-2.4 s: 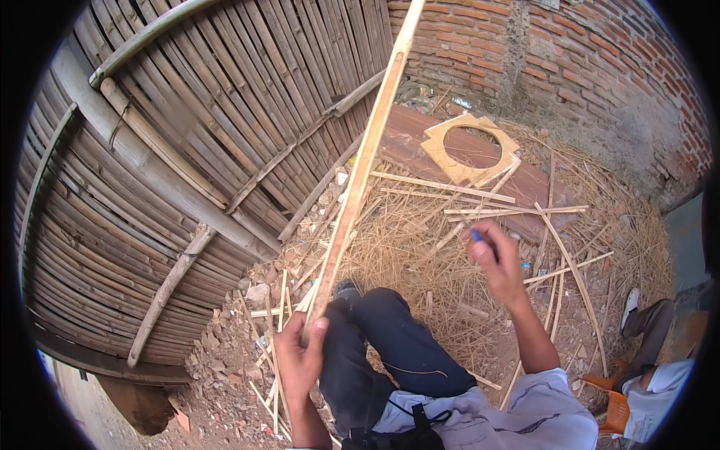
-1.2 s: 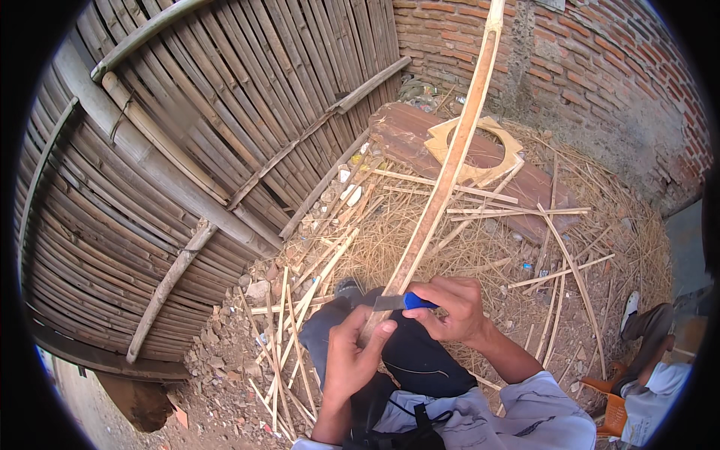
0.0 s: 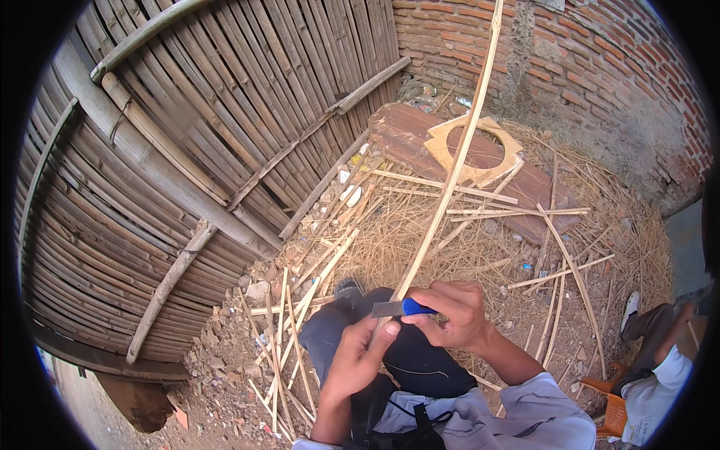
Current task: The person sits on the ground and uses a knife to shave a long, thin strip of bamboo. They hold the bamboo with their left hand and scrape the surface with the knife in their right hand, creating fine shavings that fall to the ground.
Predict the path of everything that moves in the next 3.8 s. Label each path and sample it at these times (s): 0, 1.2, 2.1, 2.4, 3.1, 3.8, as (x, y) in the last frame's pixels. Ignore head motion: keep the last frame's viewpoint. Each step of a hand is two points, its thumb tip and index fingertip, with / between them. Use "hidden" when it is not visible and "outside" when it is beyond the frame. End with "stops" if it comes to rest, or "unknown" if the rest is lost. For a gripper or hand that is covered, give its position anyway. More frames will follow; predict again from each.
long bamboo strip: (454, 178) (449, 178) (446, 188) (455, 181) (466, 217) (451, 185)
blue-handled utility knife: (412, 307) (405, 316) (446, 272) (412, 308) (524, 209) (412, 310)
left hand: (393, 322)/(398, 329) (412, 320)/(396, 323) (397, 328)/(382, 331) (412, 324)/(402, 317) (401, 344)/(383, 353) (406, 321)/(387, 318)
right hand: (401, 320)/(409, 297) (402, 325)/(407, 305) (436, 279)/(445, 261) (404, 318)/(411, 300) (502, 216)/(505, 209) (408, 313)/(415, 297)

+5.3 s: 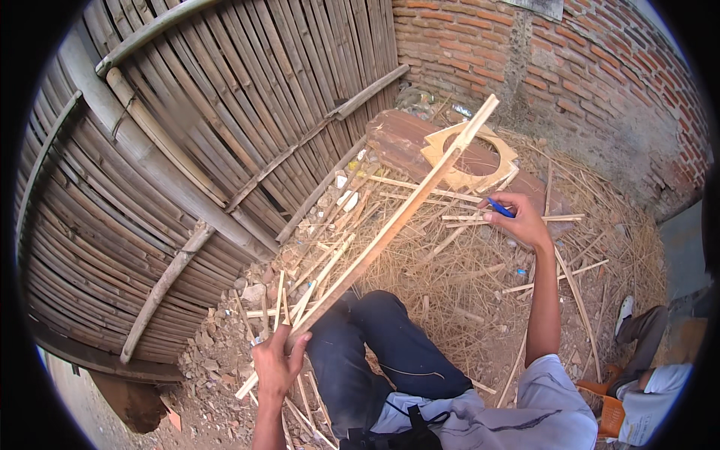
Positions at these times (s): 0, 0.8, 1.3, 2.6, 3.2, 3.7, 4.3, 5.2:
long bamboo strip: (388, 234) (381, 241) (351, 238) (431, 175) (435, 208) (425, 226) (425, 202) (430, 204)
blue-handled utility knife: (499, 208) (477, 188) (480, 194) (397, 300) (459, 231) (438, 267) (398, 300) (407, 303)
left hand: (307, 335)/(291, 337) (290, 334)/(276, 336) (272, 330)/(259, 336) (395, 308)/(382, 303) (381, 331)/(371, 342) (376, 333)/(366, 336) (388, 310)/(377, 310) (397, 321)/(381, 316)
right hand: (487, 208)/(484, 201) (456, 191)/(453, 185) (492, 204)/(475, 176) (393, 310)/(398, 291) (456, 227)/(462, 218) (430, 271)/(437, 256) (394, 307)/(401, 291) (398, 311)/(406, 296)

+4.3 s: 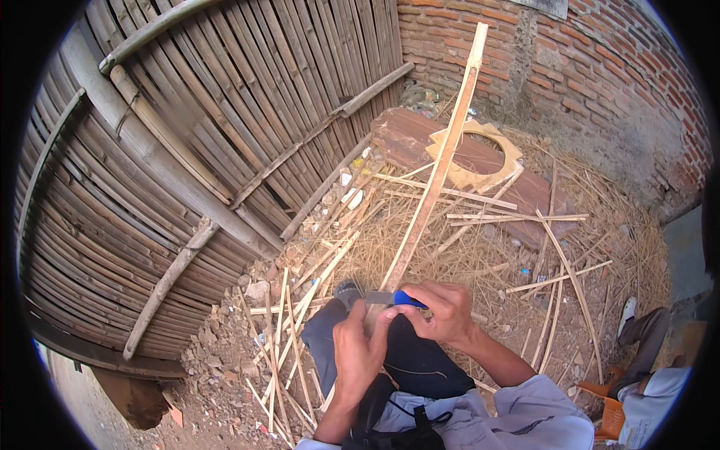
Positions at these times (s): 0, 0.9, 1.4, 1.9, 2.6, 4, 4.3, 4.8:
long bamboo strip: (429, 200) (434, 202) (442, 189) (446, 210) (442, 179) (447, 261) (415, 293) (457, 211)
blue-handled utility knife: (402, 298) (410, 301) (404, 306) (492, 214) (403, 308) (539, 176) (547, 197) (429, 298)
left hand: (391, 308)/(380, 309) (401, 319)/(384, 314) (402, 315)/(397, 310) (391, 337)/(383, 342) (413, 326)/(402, 329) (361, 361)/(353, 372) (353, 370)/(334, 375) (419, 325)/(392, 320)
right hand: (398, 305)/(405, 289) (401, 309)/(410, 294) (398, 314)/(404, 297) (474, 228)/(476, 222) (397, 318)/(404, 301) (539, 164)/(538, 168) (546, 188)/(540, 197) (418, 306)/(429, 291)

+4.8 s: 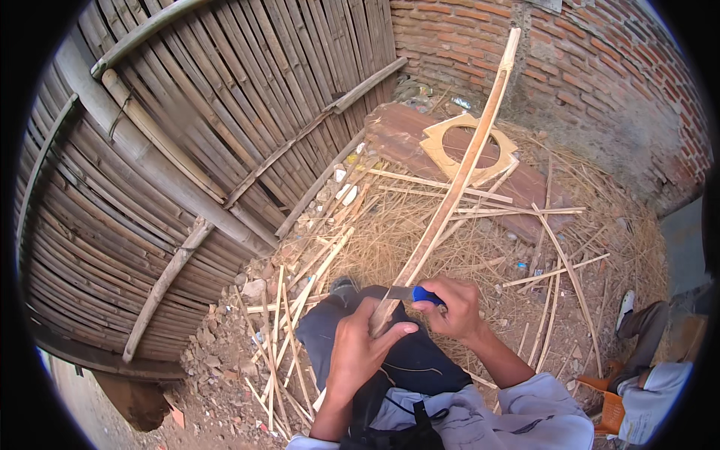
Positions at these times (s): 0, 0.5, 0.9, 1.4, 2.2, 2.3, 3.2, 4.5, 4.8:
long bamboo strip: (449, 206) (442, 196) (447, 245) (434, 182) (373, 244) (348, 228) (280, 219) (455, 198) (461, 192)
blue-handled utility knife: (422, 295) (405, 299) (505, 188) (401, 310) (520, 208) (497, 225) (513, 213) (463, 227) (465, 224)
left hand: (412, 322)/(384, 316) (401, 312)/(386, 309) (382, 353)/(364, 360) (391, 325)/(373, 326) (321, 344)/(306, 351) (306, 332)/(296, 341) (259, 320)/(258, 325) (382, 332)/(376, 328) (384, 322)/(375, 325)
right hand: (410, 302)/(421, 287) (398, 308)/(407, 293) (495, 191)/(495, 190) (392, 318)/(401, 300) (512, 202)/(509, 205) (493, 223)/(490, 221) (494, 211)/(489, 208) (433, 229)/(425, 219) (439, 223)/(429, 214)

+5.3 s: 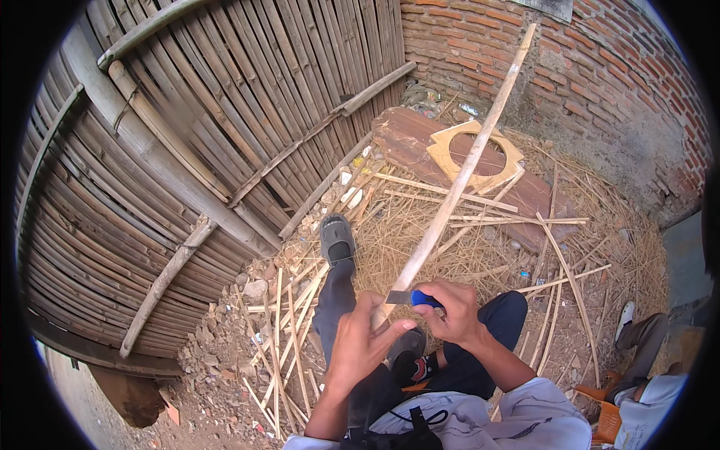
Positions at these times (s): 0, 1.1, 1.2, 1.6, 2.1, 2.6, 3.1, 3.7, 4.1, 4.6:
long bamboo strip: (461, 183) (454, 202) (455, 212) (441, 181) (441, 181) (455, 221) (442, 185) (440, 199) (436, 251) (404, 257)
blue-handled utility knife: (420, 298) (497, 200) (501, 203) (408, 307) (403, 307) (489, 230) (406, 309) (407, 299) (483, 201) (477, 173)
left hand: (410, 318)/(387, 309) (391, 340)/(367, 340) (388, 341)/(366, 341) (401, 323)/(385, 308) (393, 318)/(383, 309) (388, 339)/(381, 339) (388, 328)/(385, 318) (377, 333)/(374, 329) (358, 368)/(354, 367) (323, 371)/(318, 375)
right hand: (411, 307)/(418, 291) (492, 200)/(491, 202) (497, 205)/(494, 206) (401, 315)/(407, 301) (399, 312)/(405, 298) (481, 230)/(480, 230) (397, 319)/(406, 304) (399, 304)/(410, 290) (478, 200)/(480, 201) (473, 171)/(476, 173)

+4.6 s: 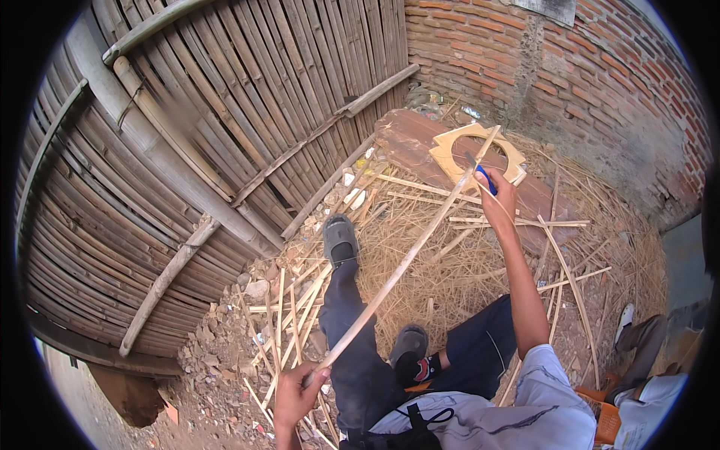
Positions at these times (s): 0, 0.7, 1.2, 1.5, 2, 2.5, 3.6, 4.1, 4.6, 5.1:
long bamboo strip: (409, 258) (422, 256) (376, 253) (369, 264) (375, 279) (317, 291) (409, 271) (446, 237) (461, 206) (396, 166)
blue-handled utility knife: (481, 175) (476, 219) (469, 262) (519, 227) (466, 228) (464, 264) (482, 232) (514, 195) (525, 175) (417, 314)
left hand: (327, 371)/(322, 375) (397, 299)/(392, 286) (354, 296)/(341, 281) (352, 296)/(341, 279) (358, 307)/(347, 290) (299, 308)/(295, 297) (350, 324)/(332, 295) (376, 376)/(348, 332) (374, 352)/(344, 338) (426, 333)/(370, 285)
right hand: (478, 173)/(480, 175) (466, 222)/(484, 193) (463, 288)/(439, 269) (520, 228)/(482, 212) (441, 232)/(439, 233) (481, 268)/(455, 263) (456, 227)/(451, 207) (496, 182)/(495, 175) (516, 168)/(503, 158) (409, 326)/(413, 307)

